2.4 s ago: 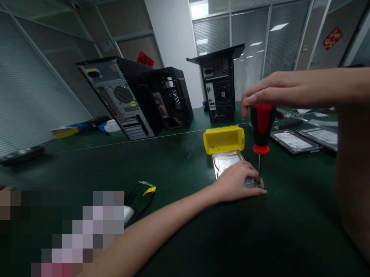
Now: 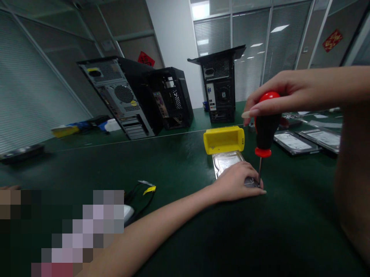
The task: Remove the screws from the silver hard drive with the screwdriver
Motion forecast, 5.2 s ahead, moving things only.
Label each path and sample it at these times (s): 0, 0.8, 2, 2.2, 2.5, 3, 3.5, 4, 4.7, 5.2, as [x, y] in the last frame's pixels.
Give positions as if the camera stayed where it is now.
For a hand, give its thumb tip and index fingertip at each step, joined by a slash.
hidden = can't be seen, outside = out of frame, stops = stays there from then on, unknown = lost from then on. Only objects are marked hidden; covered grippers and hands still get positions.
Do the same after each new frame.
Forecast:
right hand: [254, 118]/[243, 119] [252, 102]/[247, 123] [256, 123]/[252, 121] [251, 120]/[254, 119] [244, 118]/[257, 120] [242, 117]/[253, 123] [242, 116]/[238, 118] [240, 115]/[240, 120] [246, 121]/[247, 122] [249, 110]/[256, 123]

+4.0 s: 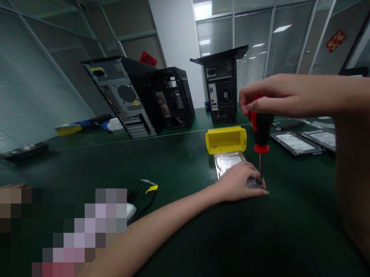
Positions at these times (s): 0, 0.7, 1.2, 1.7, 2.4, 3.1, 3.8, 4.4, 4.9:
right hand: [245, 114]/[244, 119] [250, 120]/[251, 121] [253, 109]/[260, 122] [251, 109]/[258, 119] [253, 113]/[257, 117] [252, 107]/[257, 114] [250, 108]/[256, 119] [248, 108]/[256, 119] [249, 108]/[250, 119]

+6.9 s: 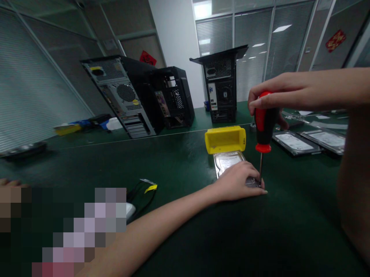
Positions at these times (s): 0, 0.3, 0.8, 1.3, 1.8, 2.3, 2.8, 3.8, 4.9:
right hand: [251, 106]/[250, 114] [252, 112]/[252, 117] [250, 113]/[256, 120] [250, 114]/[256, 121] [249, 110]/[249, 118] [251, 114]/[249, 114] [249, 114]/[247, 111] [250, 105]/[258, 121] [251, 110]/[263, 120]

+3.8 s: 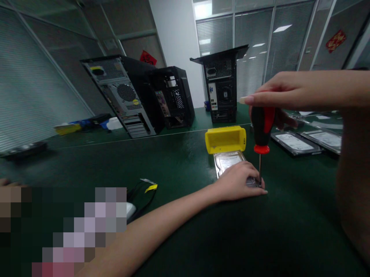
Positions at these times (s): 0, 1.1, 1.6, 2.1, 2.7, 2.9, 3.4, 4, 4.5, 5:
right hand: [250, 104]/[259, 121] [252, 110]/[263, 120] [249, 113]/[264, 119] [244, 108]/[245, 113] [248, 112]/[257, 118] [247, 111]/[253, 118] [246, 111]/[258, 115] stops

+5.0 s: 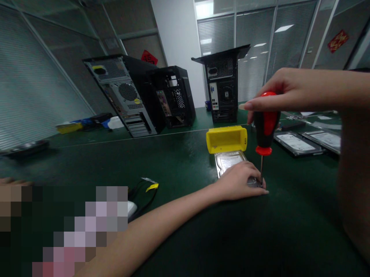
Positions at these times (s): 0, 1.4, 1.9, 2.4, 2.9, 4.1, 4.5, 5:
right hand: [249, 110]/[261, 117] [247, 111]/[257, 117] [247, 111]/[256, 118] [247, 112]/[255, 119] [245, 110]/[252, 117] [248, 103]/[242, 117] [247, 114]/[239, 116] [248, 112]/[250, 118]

